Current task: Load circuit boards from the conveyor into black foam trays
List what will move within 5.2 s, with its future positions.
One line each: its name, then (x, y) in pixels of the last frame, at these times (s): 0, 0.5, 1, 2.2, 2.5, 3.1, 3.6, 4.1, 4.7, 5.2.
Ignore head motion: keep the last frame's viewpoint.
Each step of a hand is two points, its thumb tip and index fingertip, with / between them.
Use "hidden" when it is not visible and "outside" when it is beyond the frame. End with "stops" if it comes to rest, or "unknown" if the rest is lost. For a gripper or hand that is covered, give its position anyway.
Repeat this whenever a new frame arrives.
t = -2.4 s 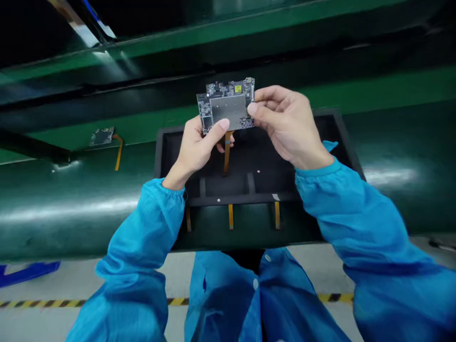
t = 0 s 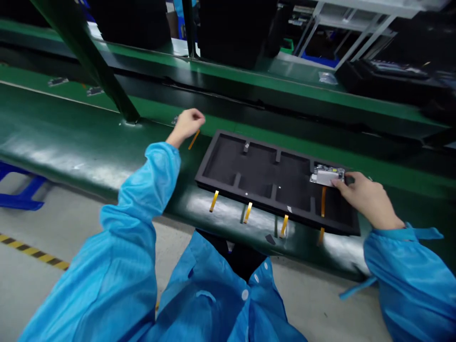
circuit board with orange ribbon cable: (176, 121) (189, 117) (203, 113) (299, 140) (300, 143) (295, 144) (298, 142) (303, 140) (361, 202) (331, 199)
right hand: (332, 181)/(338, 179) (329, 184)/(327, 185) (332, 185)/(330, 182) (297, 144)/(296, 143) (293, 145)/(297, 149) (292, 146)/(300, 157) (292, 147)/(298, 153) (301, 142)/(308, 154) (371, 208)/(383, 212) (335, 202)/(346, 196)

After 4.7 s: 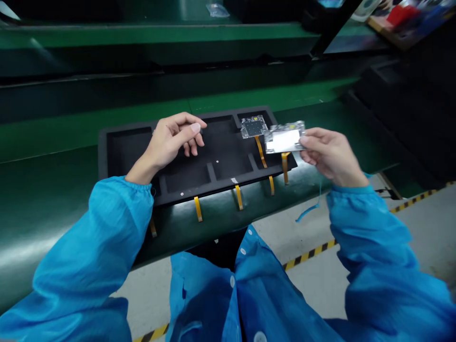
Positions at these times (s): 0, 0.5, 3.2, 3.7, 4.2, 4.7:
circuit board with orange ribbon cable: (284, 139) (265, 146) (262, 149) stops
circuit board with orange ribbon cable: hidden hidden hidden hidden outside (182, 118)
right hand: (294, 139)/(303, 137) (269, 147)/(275, 136) unknown

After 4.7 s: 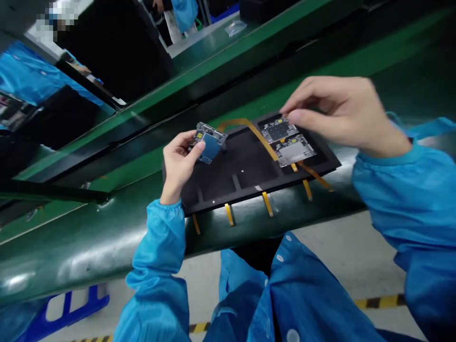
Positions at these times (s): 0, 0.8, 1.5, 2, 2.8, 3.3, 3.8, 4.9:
circuit board with orange ribbon cable: (208, 143) (218, 139) (223, 135) (223, 133) (226, 129) (223, 127) (234, 130) (243, 141)
left hand: (205, 139)/(197, 133) (221, 141)/(215, 135) (229, 150)/(231, 145) (231, 142)/(232, 150) (232, 141)/(228, 154) (226, 138)/(228, 151) (226, 134)/(229, 146) (239, 147)/(235, 158)
right hand: (278, 119)/(282, 121) (229, 137)/(232, 136) (229, 136)/(241, 131) (230, 140)/(241, 134) (229, 134)/(246, 131) (230, 133)/(242, 131) (234, 126)/(253, 128) (243, 142)/(260, 145)

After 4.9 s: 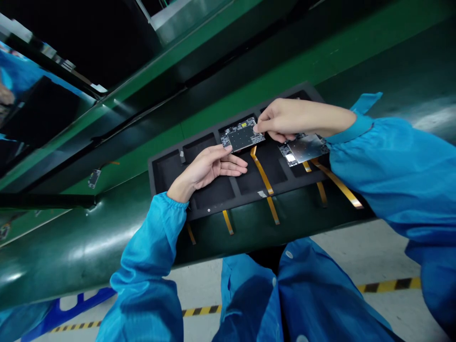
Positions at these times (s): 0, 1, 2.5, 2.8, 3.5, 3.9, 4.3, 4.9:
circuit board with orange ribbon cable: (94, 178) (94, 178) (94, 178) (76, 180) (51, 181) outside (176, 124) (192, 115)
left hand: (237, 143)/(232, 157) (236, 161)/(229, 160) (122, 177)/(114, 176) (122, 175)/(108, 173) (112, 165)/(98, 166) (134, 143)/(121, 130) (197, 129)/(191, 122) (186, 129)/(199, 124)
right hand: (242, 135)/(262, 139) (256, 129)/(272, 131) unknown

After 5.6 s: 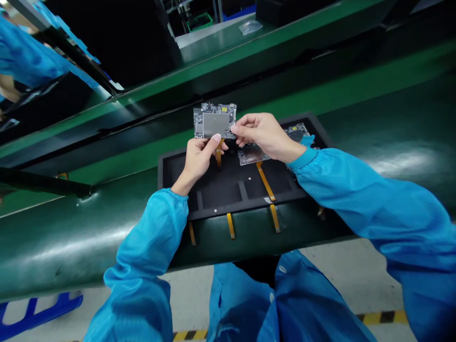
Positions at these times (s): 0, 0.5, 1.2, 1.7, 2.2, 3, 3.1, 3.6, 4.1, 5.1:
circuit board with orange ribbon cable: (215, 122) (217, 118) (217, 119) (221, 122) (217, 119) (217, 128) (216, 129) (218, 129) (224, 124) (266, 177)
left hand: (224, 130)/(222, 148) (217, 123)/(214, 140) (217, 128)/(213, 142) (222, 132)/(217, 144) (221, 124)/(214, 140) (223, 135)/(219, 143) (220, 133)/(218, 142) (226, 135)/(222, 145) (235, 149)/(237, 163) (254, 188)/(257, 176)
right hand: (222, 128)/(235, 130) (222, 126)/(236, 128) (222, 126)/(237, 128) (222, 129)/(239, 131) (222, 126)/(237, 128) (221, 132)/(237, 133) (221, 134)/(235, 134) (220, 132)/(239, 131) (228, 122)/(249, 127) (263, 180)/(282, 173)

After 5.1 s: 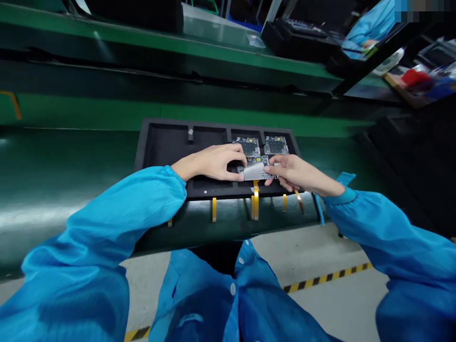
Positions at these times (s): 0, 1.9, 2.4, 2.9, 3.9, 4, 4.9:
circuit board with orange ribbon cable: hidden hidden hidden (76, 77) (211, 127) (215, 129) (213, 135)

